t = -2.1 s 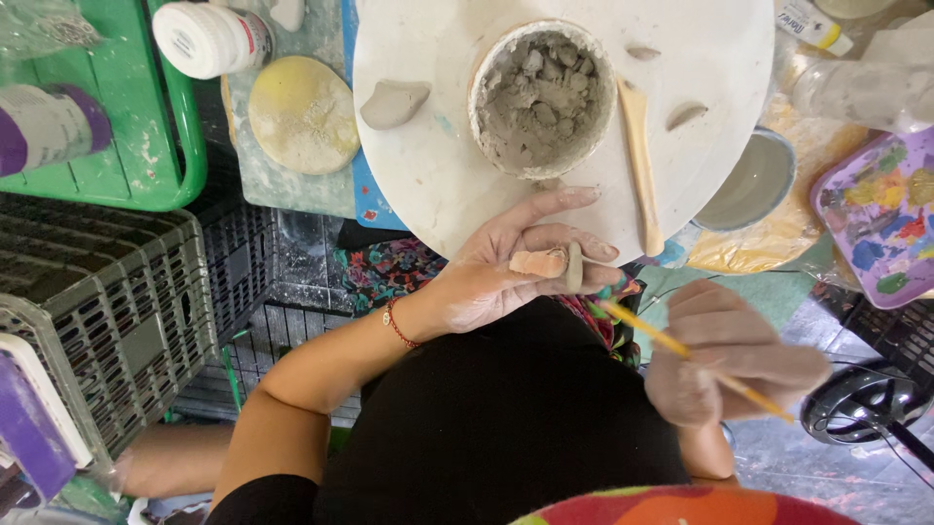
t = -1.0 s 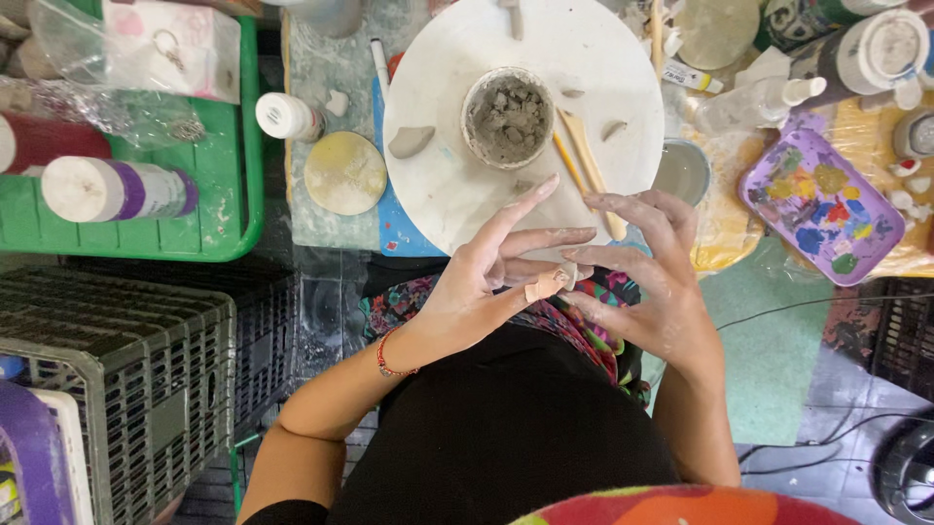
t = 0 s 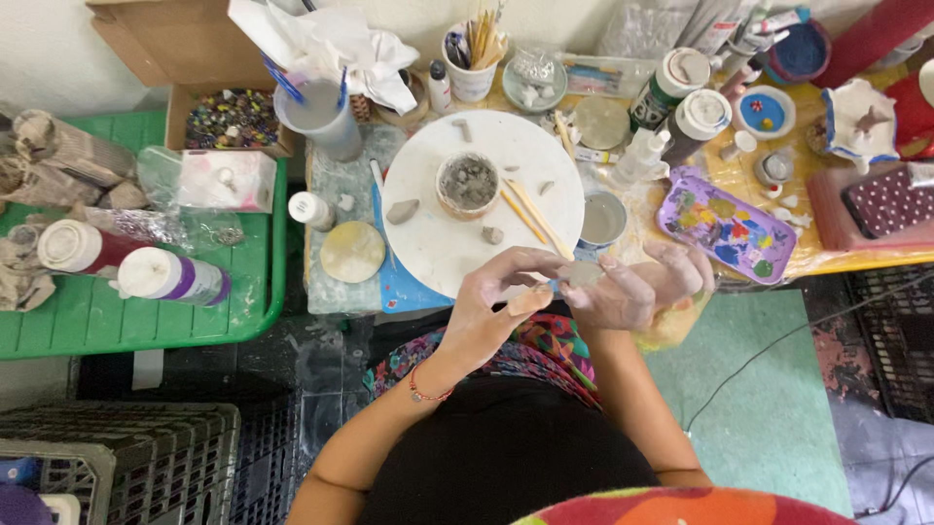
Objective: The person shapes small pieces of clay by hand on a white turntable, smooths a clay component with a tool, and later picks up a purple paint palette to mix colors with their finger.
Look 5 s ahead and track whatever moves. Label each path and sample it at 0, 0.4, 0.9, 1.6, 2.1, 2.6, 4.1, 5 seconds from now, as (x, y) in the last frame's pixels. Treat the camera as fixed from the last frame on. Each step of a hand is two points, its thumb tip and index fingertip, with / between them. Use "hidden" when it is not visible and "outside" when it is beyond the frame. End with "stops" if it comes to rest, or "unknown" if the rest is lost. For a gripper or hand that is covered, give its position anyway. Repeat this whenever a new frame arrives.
small shaped clay piece: (579, 274) (567, 272) (499, 240) (477, 251) (453, 257) (458, 262) (440, 100) outside
left hand: (548, 296)/(560, 266) (556, 287)/(555, 272) (504, 259)/(494, 241) (488, 264)/(478, 249) (459, 269)/(455, 245) (470, 276)/(461, 250) (447, 122)/(413, 58) (439, 14)/outside
right hand: (552, 283)/(604, 263) (539, 282)/(596, 254) (498, 292)/(559, 237) (528, 284)/(545, 252) (540, 278)/(543, 252) (524, 244)/(533, 224) (502, 125)/(515, 93) (537, 78)/(553, 54)

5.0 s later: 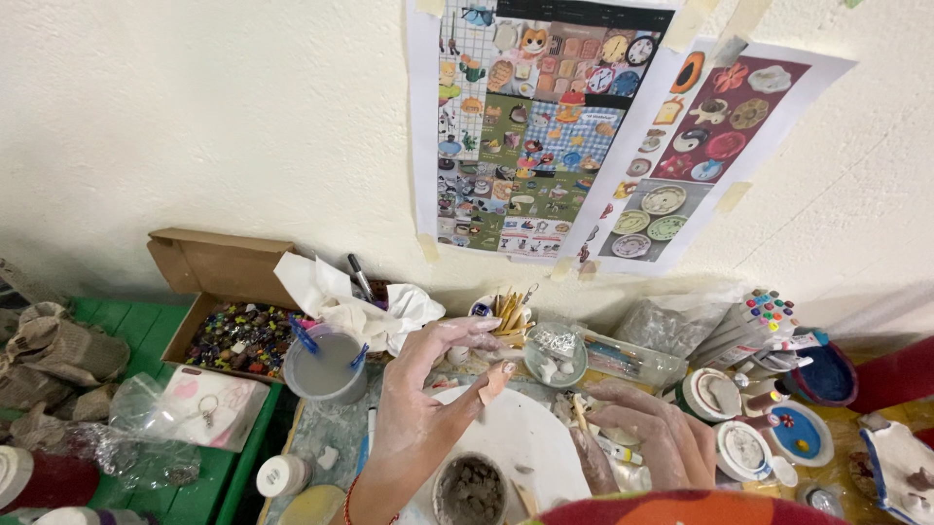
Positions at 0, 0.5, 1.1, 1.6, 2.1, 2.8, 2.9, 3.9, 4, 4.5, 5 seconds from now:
small shaped clay piece: (504, 354) (508, 356) (516, 362) (549, 369) (505, 359) (439, 446) (456, 446) (414, 499) (404, 519) outside outside
left hand: (506, 372)/(486, 320) (503, 377)/(485, 328) (514, 378)/(499, 334) (550, 397)/(528, 354) (521, 381)/(517, 351) (448, 461)/(431, 414) (458, 462)/(446, 415) (418, 519)/(411, 485) outside/(401, 504) outside/(395, 514) outside/(404, 517)
right hand: (581, 428)/(600, 417) (603, 445)/(627, 405) (577, 447)/(584, 410) (617, 401)/(621, 399) (618, 416)/(625, 414) (512, 449)/(512, 428) (510, 455)/(514, 429) (525, 472)/(528, 437) (526, 478)/(527, 438) (551, 479)/(543, 434) (545, 467)/(539, 415)

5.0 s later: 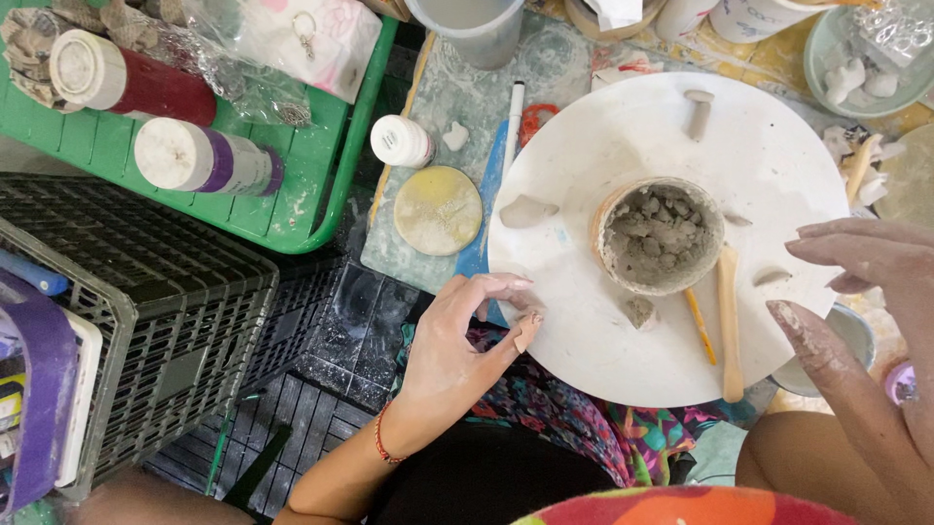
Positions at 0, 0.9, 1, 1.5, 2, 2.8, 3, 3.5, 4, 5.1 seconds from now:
small shaped clay piece: (530, 308) (531, 304) (528, 304) (524, 305) (540, 315) (539, 313) (540, 311) (552, 309) stops
large gray clay piece: (525, 211) (526, 220) (538, 211) (572, 173) (572, 173) (572, 173) (572, 173) (572, 173) (572, 173) (617, 278)
left hand: (534, 326)/(525, 287) (535, 324)/(527, 286) (533, 322)/(525, 285) (527, 322)/(520, 286) (531, 317)/(516, 279) (536, 323)/(524, 283) (537, 317)/(522, 280) (512, 297)/(504, 272) (503, 294)/(495, 250) (597, 306)/(604, 260)
right hand: (774, 313)/(815, 237) (555, 234)/(542, 199) (572, 221)/(556, 191) (576, 238)/(582, 171) (555, 342)/(561, 309) (563, 332)/(567, 312) (566, 332)/(569, 310) (572, 337)/(571, 314) (593, 346)/(595, 331) (658, 362)/(719, 316)

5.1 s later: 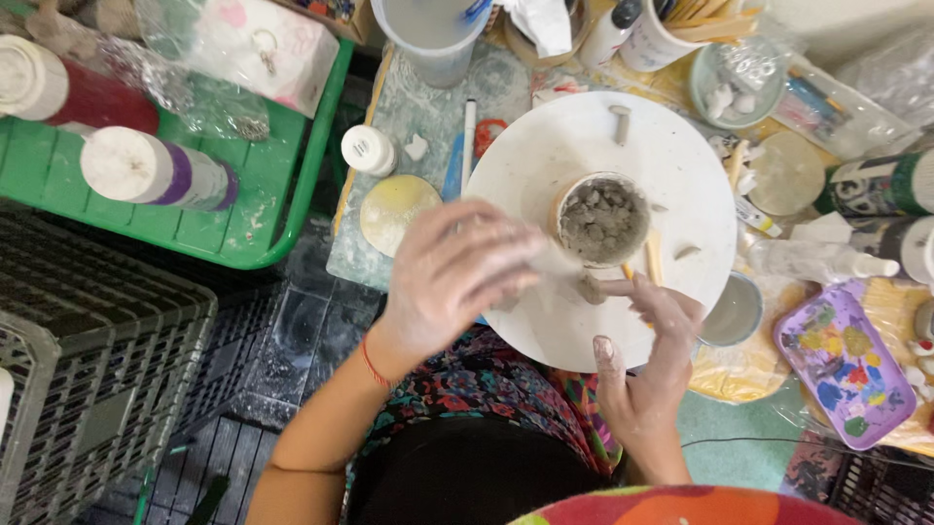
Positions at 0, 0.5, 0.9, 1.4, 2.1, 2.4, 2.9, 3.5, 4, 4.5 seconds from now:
large gray clay piece: (552, 260) (630, 324) (620, 365) (626, 366) (633, 380) (627, 387) (669, 353) (549, 343) (589, 350) (549, 330)
left hand: (538, 285)/(535, 239) (595, 356)/(599, 306) (641, 357)/(612, 359) (641, 368)/(615, 363) (650, 444)/(643, 378) (637, 411)/(618, 404) (575, 352)/(564, 383) (546, 324)/(549, 352) (591, 349)/(630, 333) (561, 343)/(585, 328)
right hand: (600, 331)/(641, 281) (653, 333)/(613, 333) (659, 361)/(616, 353) (622, 367)/(617, 353) (641, 377)/(627, 368) (629, 384)/(620, 377) (706, 360)/(661, 366) (674, 338)/(669, 326) (582, 362)/(604, 346) (649, 349)/(635, 337)

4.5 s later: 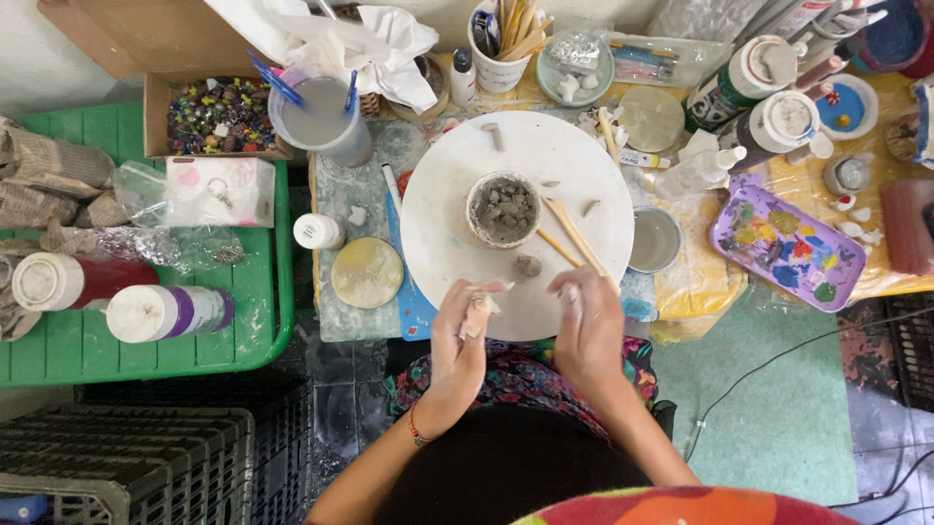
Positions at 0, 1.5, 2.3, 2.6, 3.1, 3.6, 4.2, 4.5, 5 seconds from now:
large gray clay piece: (483, 302) hidden hidden hidden (509, 318) hidden hidden hidden hidden
small rough clay lump: (528, 265) (528, 265) (524, 257) (592, 183) (584, 190) (577, 198) stops
left hand: (486, 303)/(508, 287) (570, 151)/(580, 106) (351, 295)/(373, 317) (390, 300)/(407, 322) (457, 259)/(518, 219) (466, 287)/(521, 221) (474, 294)/(543, 216) (496, 298)/(563, 231) (499, 286)/(550, 281)
right hand: (570, 286)/(559, 283) (651, 249)/(661, 240) (524, 279)/(533, 248) (591, 201)/(602, 178) (555, 304)/(542, 192) (408, 377)/(379, 291) (451, 326)/(441, 230) (444, 397)/(440, 289) (500, 330)/(526, 248)

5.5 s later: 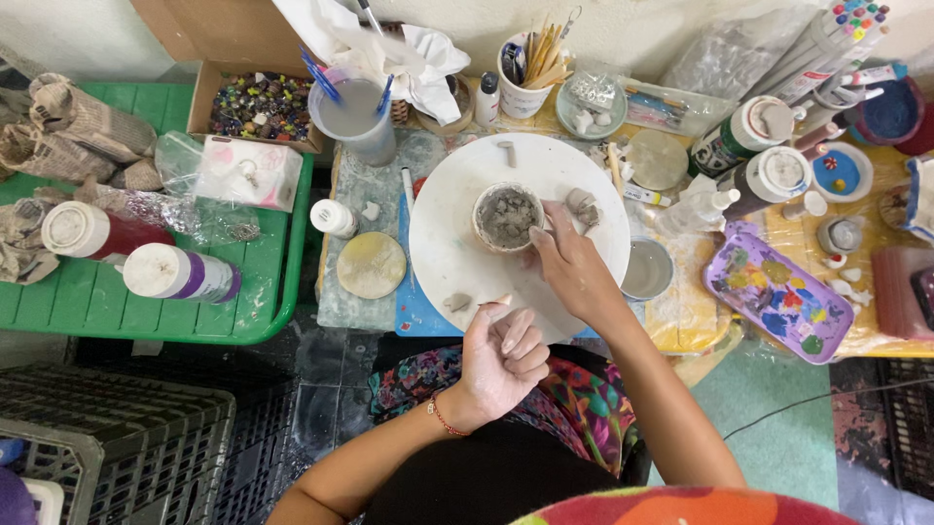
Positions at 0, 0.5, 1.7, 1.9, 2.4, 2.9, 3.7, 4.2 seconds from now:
large gray clay piece: (506, 334) (535, 333) (668, 289) (648, 297) (596, 319) (593, 331) (598, 350) (592, 361)
cup of clay scraps: (508, 217) (655, 264) (725, 311) stops
left hand: (504, 298)/(499, 346) (544, 298)/(542, 327) (569, 265)/(614, 226) (559, 268)/(592, 216) (558, 245)/(632, 214) (593, 266)/(662, 268) (580, 273)/(668, 276) (556, 281)/(654, 296)
right hand: (538, 230)/(535, 203) (693, 290)/(676, 265) (658, 299)/(666, 271) (649, 276)/(650, 265) (608, 337)/(615, 308) (594, 327)/(600, 297) (609, 358)/(596, 317) (579, 363)/(575, 338)

